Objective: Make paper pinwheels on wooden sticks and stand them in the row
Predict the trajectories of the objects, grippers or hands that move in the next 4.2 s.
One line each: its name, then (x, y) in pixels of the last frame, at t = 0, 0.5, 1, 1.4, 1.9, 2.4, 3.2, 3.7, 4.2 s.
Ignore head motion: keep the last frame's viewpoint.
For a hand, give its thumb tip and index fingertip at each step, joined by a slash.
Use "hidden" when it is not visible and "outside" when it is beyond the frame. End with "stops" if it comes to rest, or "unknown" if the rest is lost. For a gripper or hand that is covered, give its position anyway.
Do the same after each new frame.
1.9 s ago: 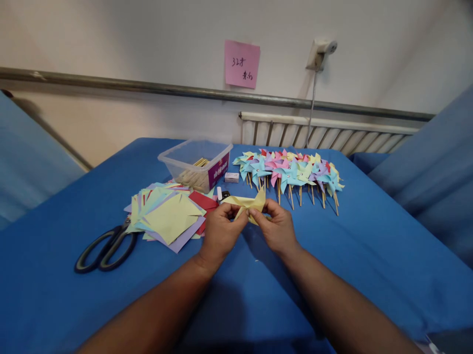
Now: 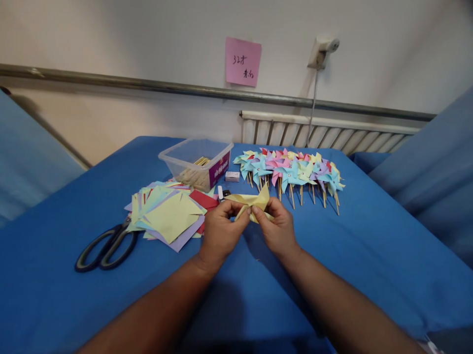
left hand: (251, 211)/(246, 211) (252, 211)/(246, 211) (252, 208)/(247, 194) (254, 212)/(250, 207) (254, 211)/(250, 209) (249, 209)/(247, 205) (254, 214)/(253, 208) (247, 201)/(247, 207) (250, 209)/(246, 210)
right hand: (254, 209)/(255, 208) (253, 209)/(254, 207) (254, 211)/(253, 203) (256, 211)/(256, 207) (258, 211)/(257, 214) (261, 217)/(249, 211) (257, 210)/(257, 215) stops

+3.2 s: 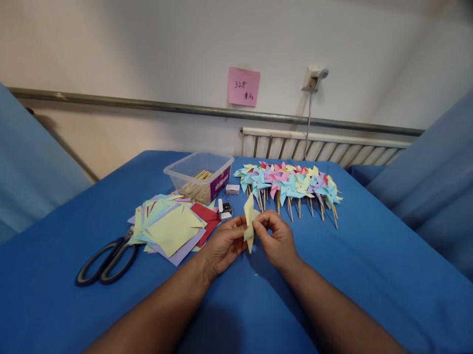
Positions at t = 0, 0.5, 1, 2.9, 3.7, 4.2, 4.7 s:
yellow paper pinwheel: (250, 223) (250, 217) (245, 218) hidden (239, 211) (237, 212) (240, 214)
wooden stick: hidden hidden hidden hidden (254, 223) (251, 245) (255, 250)
left hand: (254, 227)/(253, 221) (247, 214)/(247, 220) (250, 222)/(246, 223) unknown

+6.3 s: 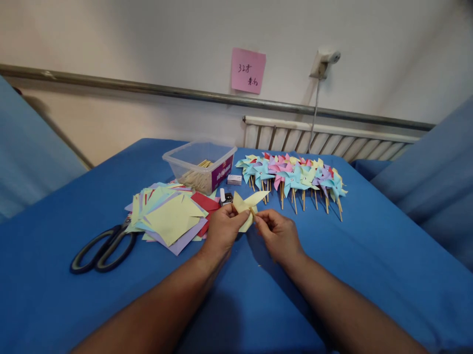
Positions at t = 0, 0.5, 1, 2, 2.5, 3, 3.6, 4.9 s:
yellow paper pinwheel: (248, 207) (249, 208) (250, 209) (250, 211) (250, 211) (250, 210) (253, 208) (258, 210)
wooden stick: (256, 219) (257, 220) (256, 219) (256, 220) (255, 218) (255, 216) (256, 215) (261, 240)

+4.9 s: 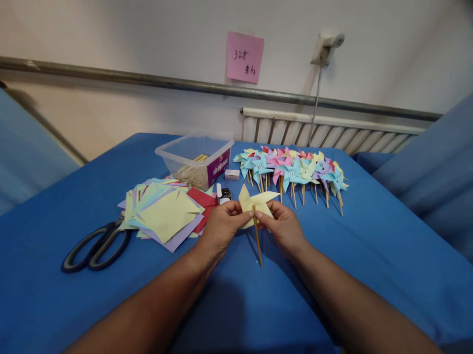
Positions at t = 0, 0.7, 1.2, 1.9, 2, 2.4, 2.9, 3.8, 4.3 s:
right hand: (256, 213)/(259, 214) (254, 213)/(259, 213) (257, 212)/(258, 209) (257, 213)/(258, 208) (257, 213)/(258, 207) (257, 212)/(258, 206) (260, 210)/(259, 204) (259, 212)/(255, 205) (253, 216)/(254, 208)

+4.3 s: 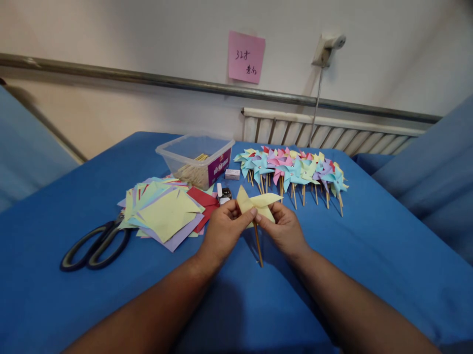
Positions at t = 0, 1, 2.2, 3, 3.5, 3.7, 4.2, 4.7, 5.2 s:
yellow paper pinwheel: (255, 206) (241, 198) (252, 210) (258, 198) (253, 203) stops
wooden stick: (258, 239) (253, 220) (266, 238) (272, 227) (264, 234) stops
left hand: (257, 209)/(254, 207) (243, 197)/(237, 197) (259, 212)/(252, 204) (262, 198)/(255, 195) (258, 203)/(250, 199) stops
right hand: (254, 216)/(255, 208) (248, 220)/(257, 222) (255, 212)/(260, 215) (261, 201)/(264, 201) (256, 207)/(258, 206) (257, 207)/(259, 205) stops

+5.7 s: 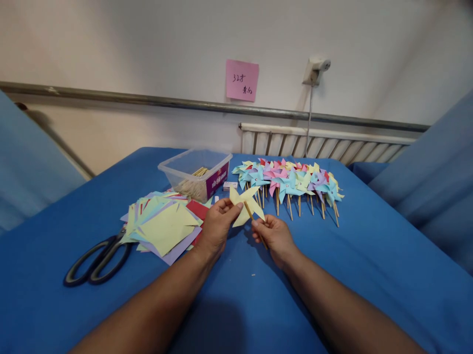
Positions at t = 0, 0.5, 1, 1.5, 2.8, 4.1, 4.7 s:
yellow paper pinwheel: (245, 204) (250, 200) (245, 208) (250, 218) (251, 221) (246, 219) (246, 217)
wooden stick: (256, 226) (258, 228) (252, 237) (242, 253) stops
left hand: (244, 204)/(240, 202) (236, 201)/(235, 197) (244, 206)/(242, 205) (252, 214)/(253, 215) (254, 217)/(254, 216) (250, 216)/(250, 209) (249, 216)/(250, 210)
right hand: (251, 221)/(256, 226) (256, 217)/(256, 225) (249, 225)/(248, 230) (263, 213)/(261, 218) (250, 231)/(256, 202) (250, 230)/(250, 208) (250, 229)/(251, 209)

